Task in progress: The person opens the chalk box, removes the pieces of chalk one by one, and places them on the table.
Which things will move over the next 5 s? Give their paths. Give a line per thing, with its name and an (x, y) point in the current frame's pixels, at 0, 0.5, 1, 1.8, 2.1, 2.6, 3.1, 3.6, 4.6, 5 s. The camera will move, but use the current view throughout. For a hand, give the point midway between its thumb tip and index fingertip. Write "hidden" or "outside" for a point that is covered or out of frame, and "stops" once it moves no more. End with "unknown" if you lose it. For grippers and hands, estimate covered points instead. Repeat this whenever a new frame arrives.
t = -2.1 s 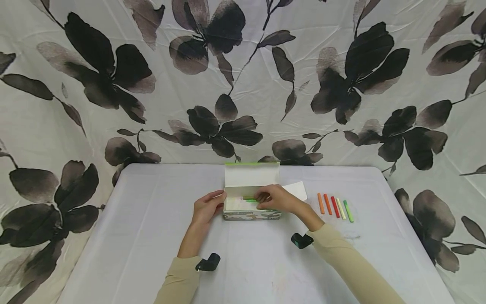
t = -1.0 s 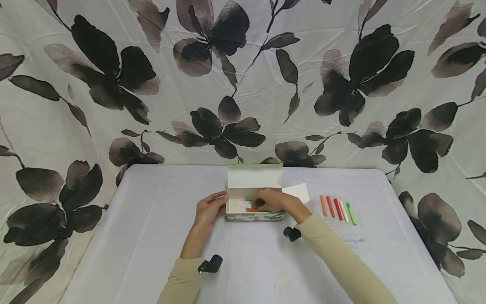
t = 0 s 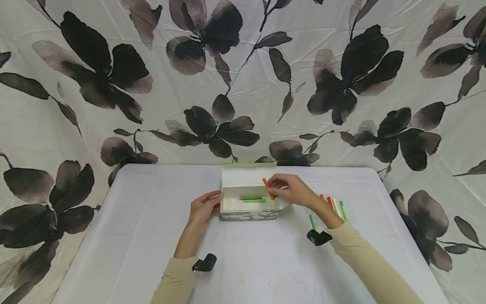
orange chalk stick: (269, 188) (284, 189) (300, 194) (322, 214) (323, 221) stops
right hand: (260, 189) (275, 189) (292, 193) (314, 211) (315, 218) (316, 225) (316, 220) (312, 203) (284, 182) (270, 184)

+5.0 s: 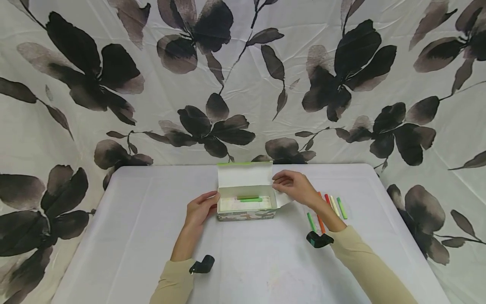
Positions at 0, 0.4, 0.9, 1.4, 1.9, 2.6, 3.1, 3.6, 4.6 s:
bright green chalk stick: (251, 200) (251, 200) (251, 200) (249, 201) (247, 202) (250, 200) (259, 192) (273, 190) (313, 202)
right hand: (266, 183) (252, 190) (248, 199) (249, 200) (245, 199) (247, 201) (250, 191) (265, 189) (304, 201)

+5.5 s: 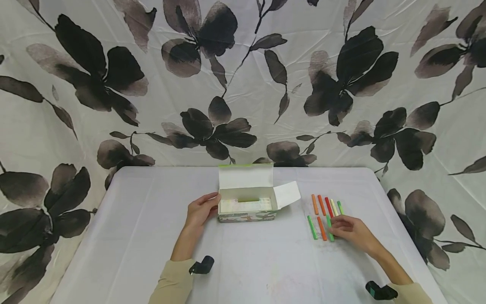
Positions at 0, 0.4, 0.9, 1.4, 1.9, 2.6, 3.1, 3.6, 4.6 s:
right hand: (322, 223) (321, 227) (320, 214) (313, 196) (299, 183) (265, 186) (248, 196) (241, 206) (241, 211)

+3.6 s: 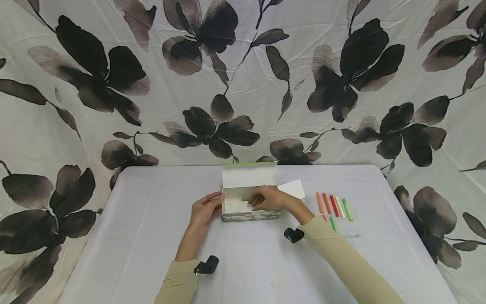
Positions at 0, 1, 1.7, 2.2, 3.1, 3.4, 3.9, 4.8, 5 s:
olive green chalk stick: hidden hidden (247, 208) (256, 197) (288, 185) (302, 184) (322, 191) (343, 216) (345, 223)
right hand: (245, 205) (245, 210) (243, 207) (250, 197) (282, 186) (295, 186) (315, 192) (335, 216) (337, 221)

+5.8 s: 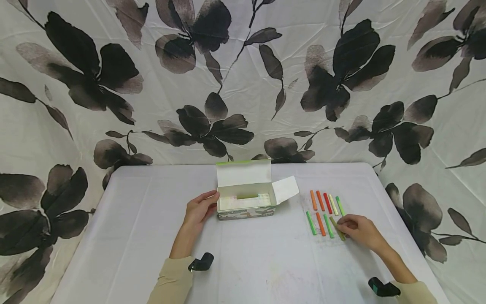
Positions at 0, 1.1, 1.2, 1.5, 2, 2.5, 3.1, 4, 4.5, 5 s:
right hand: (328, 224) (310, 190) (307, 187) (297, 181) (274, 180) (256, 184) (242, 196) (241, 199) (238, 198) (244, 198)

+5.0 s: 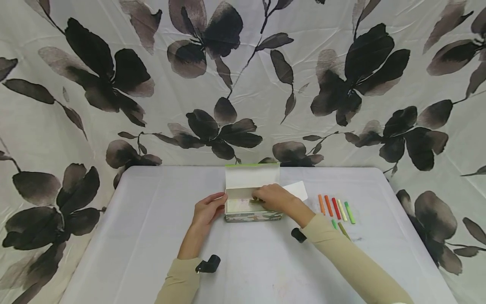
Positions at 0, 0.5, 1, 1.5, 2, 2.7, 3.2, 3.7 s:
olive green chalk stick: (257, 201) (266, 193) (283, 188) (302, 192) (324, 201) (349, 223) (355, 235) (354, 236)
right hand: (251, 201) (257, 191) (274, 187) (293, 190) (317, 199) (340, 218) (346, 229) (344, 229)

